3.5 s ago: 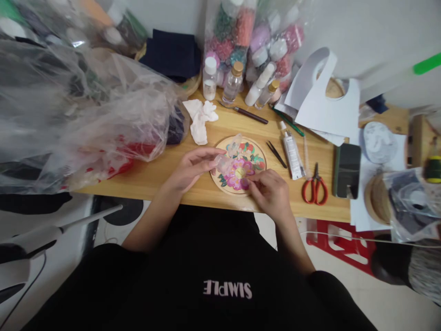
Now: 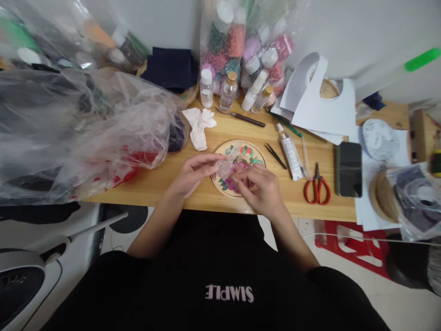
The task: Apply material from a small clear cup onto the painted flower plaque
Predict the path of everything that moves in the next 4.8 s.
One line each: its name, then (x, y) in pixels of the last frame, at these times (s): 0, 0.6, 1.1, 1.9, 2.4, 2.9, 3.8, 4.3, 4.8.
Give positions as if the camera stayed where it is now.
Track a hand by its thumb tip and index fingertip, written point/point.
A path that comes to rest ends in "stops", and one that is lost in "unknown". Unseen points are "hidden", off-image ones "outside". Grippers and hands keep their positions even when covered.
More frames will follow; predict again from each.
thin wooden applicator stick: (232, 176) (251, 183) (248, 185) (240, 177) (234, 177) (251, 185) (254, 184) (235, 177) (246, 179)
right hand: (236, 178)/(235, 184) (252, 184)/(250, 189) (249, 186)/(246, 189) (243, 179)/(238, 183) (236, 179)/(234, 186) (254, 187)/(253, 191) (254, 185)/(251, 188) (238, 177)/(236, 182) (248, 181)/(247, 186)

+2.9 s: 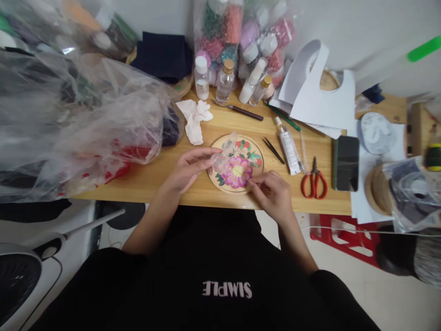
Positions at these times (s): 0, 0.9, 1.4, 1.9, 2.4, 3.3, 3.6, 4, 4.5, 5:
thin wooden applicator stick: (248, 180) (251, 179) (232, 172) (243, 174) (250, 181) (250, 178) (235, 172) (234, 174) (251, 179) (248, 183)
right hand: (251, 182)/(250, 186) (251, 180)/(248, 183) (235, 172)/(233, 177) (245, 176)/(244, 181) (251, 183)/(250, 187) (253, 179)/(251, 185) (238, 172)/(232, 176) (236, 177)/(235, 184) (253, 181)/(252, 186) (250, 184)/(248, 188)

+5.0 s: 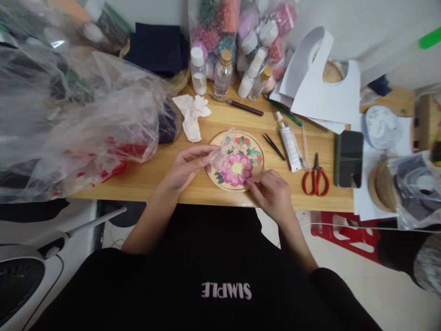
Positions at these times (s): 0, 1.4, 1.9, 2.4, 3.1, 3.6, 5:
thin wooden applicator stick: (248, 180) (229, 169) (251, 173) (251, 178) (253, 175) (232, 168) (245, 178)
right hand: (249, 182)/(247, 186) (231, 171)/(230, 178) (253, 174)/(253, 178) (253, 178)/(252, 183) (253, 176)/(252, 181) (234, 169)/(232, 176) (246, 179)/(244, 184)

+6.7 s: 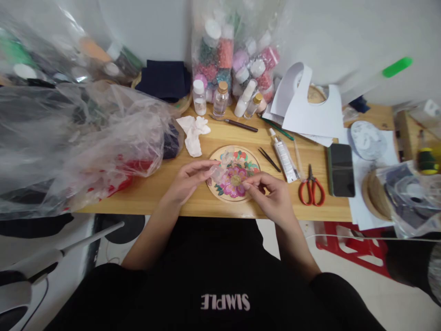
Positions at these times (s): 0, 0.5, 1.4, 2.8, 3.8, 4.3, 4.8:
thin wooden applicator stick: (243, 182) (245, 187) (233, 183) (246, 187) (238, 184) (227, 182) (243, 186)
right hand: (245, 182)/(245, 188) (245, 189)/(242, 191) (234, 183)/(230, 186) (247, 189)/(247, 194) (239, 185)/(237, 191) (229, 183)/(227, 189) (243, 187)/(243, 192)

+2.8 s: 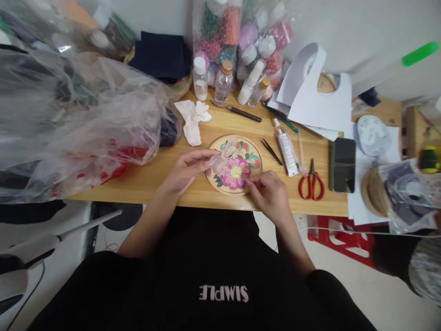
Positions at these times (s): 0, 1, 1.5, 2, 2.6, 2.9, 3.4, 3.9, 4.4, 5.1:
thin wooden applicator stick: (246, 179) (239, 176) (227, 173) (243, 178) (237, 180) (237, 180) (245, 177) (230, 173) (238, 175) (238, 176)
right hand: (248, 181)/(247, 186) (240, 177)/(237, 183) (229, 174)/(227, 180) (244, 179)/(243, 184) (238, 180)/(236, 184) (237, 181)/(237, 184) (245, 177)/(243, 182) (232, 172)/(228, 178) (239, 175)/(239, 181) (239, 177)/(237, 182)

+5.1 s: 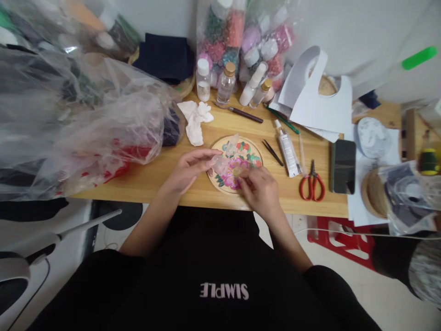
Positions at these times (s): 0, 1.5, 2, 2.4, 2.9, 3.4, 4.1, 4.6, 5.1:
thin wooden applicator stick: (239, 177) (243, 176) (238, 179) (237, 178) (237, 179) (239, 175) (233, 172) stops
left hand: (218, 163)/(221, 154) (217, 163)/(220, 153) (214, 163)/(217, 153) (212, 161)/(215, 152) (212, 161)/(216, 153) (216, 164)/(218, 153) (216, 163)/(219, 153) (211, 158)/(213, 151) (209, 158)/(213, 150)

